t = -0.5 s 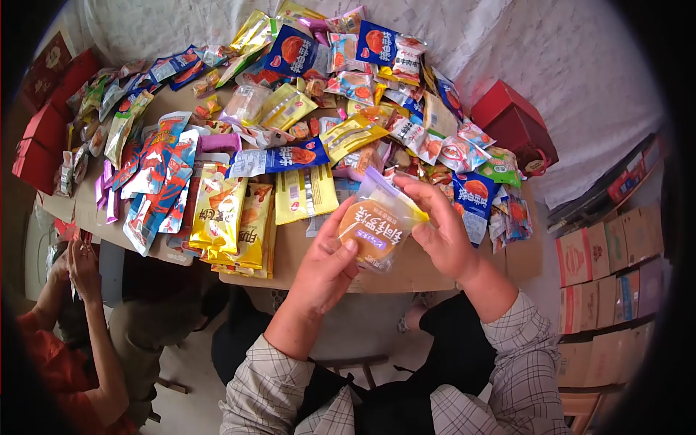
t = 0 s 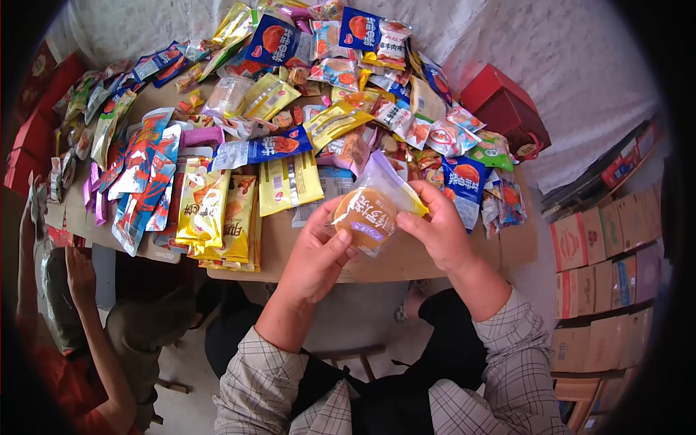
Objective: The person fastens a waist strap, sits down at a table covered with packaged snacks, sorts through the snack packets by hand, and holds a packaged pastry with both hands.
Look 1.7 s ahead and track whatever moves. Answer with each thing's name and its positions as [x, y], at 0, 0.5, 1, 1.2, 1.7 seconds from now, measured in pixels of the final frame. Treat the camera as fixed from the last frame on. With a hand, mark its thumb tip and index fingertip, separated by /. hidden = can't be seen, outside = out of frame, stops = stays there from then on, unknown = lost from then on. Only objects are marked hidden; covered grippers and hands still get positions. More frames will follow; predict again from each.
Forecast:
round pastry in clear wrapper: [372, 210] [419, 218] [441, 255] [453, 256] [470, 246]
left hand: [347, 228]/[350, 197] [397, 236]/[388, 202] [439, 247]/[433, 228] [444, 241]/[439, 233] [455, 222]/[457, 224]
right hand: [396, 217]/[393, 186] [433, 228]/[423, 203] [461, 263]/[438, 240] [462, 260]/[447, 242] [486, 246]/[465, 238]

